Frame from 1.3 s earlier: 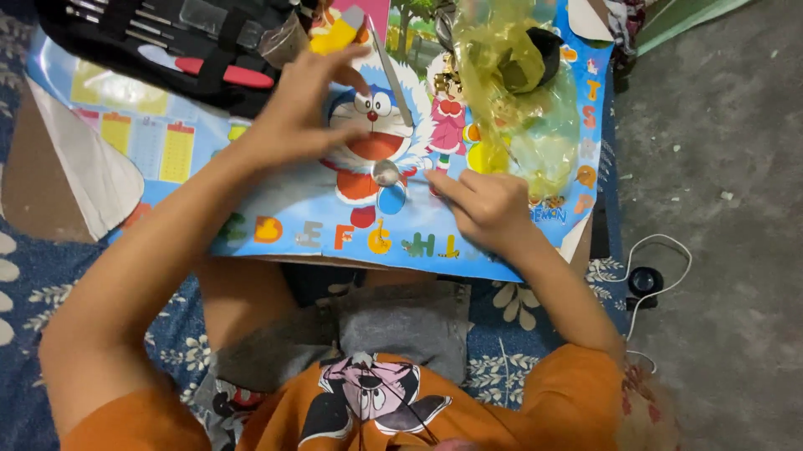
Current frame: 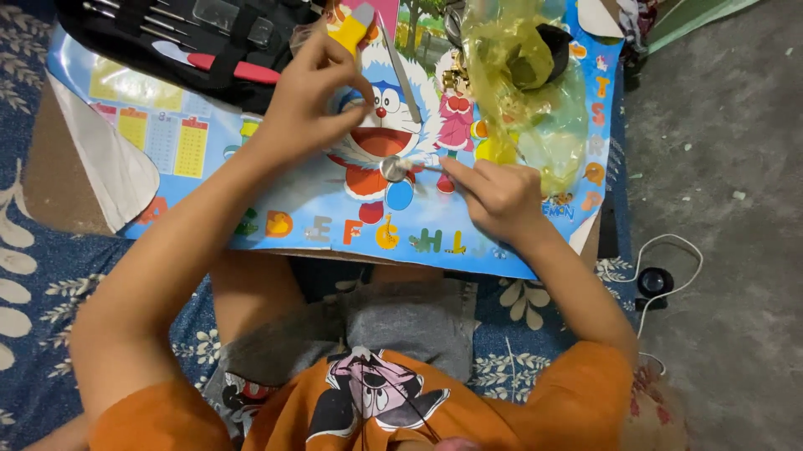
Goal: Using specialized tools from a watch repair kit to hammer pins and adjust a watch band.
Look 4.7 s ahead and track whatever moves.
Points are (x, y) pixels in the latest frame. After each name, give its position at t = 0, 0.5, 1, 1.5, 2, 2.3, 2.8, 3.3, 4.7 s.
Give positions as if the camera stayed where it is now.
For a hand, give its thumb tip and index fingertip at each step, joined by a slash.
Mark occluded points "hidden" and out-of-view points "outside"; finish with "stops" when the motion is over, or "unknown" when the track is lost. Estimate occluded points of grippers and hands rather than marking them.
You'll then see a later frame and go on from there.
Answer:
thin metal tool with white tip: (430, 168) (431, 167) (428, 169) (431, 170) (435, 184) (434, 172) (425, 169) (426, 163) (433, 171)
left hand: (364, 110)/(367, 103) (365, 120)/(363, 116) (387, 131)/(352, 114) (379, 129)/(355, 117) (364, 118)/(366, 114) (357, 112)/(361, 105) (352, 100)/(348, 93) (358, 106)/(351, 98) (384, 134)/(350, 128)

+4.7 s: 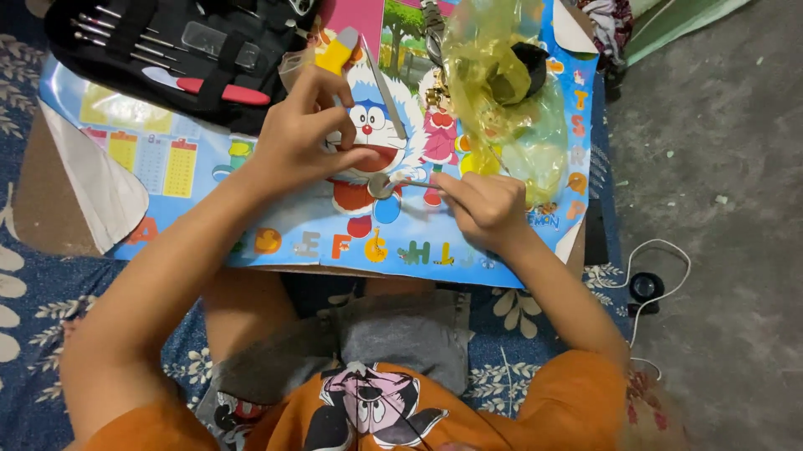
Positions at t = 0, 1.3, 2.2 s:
left hand: (372, 150)/(339, 146) (472, 447)/(455, 409) (456, 445)/(450, 419)

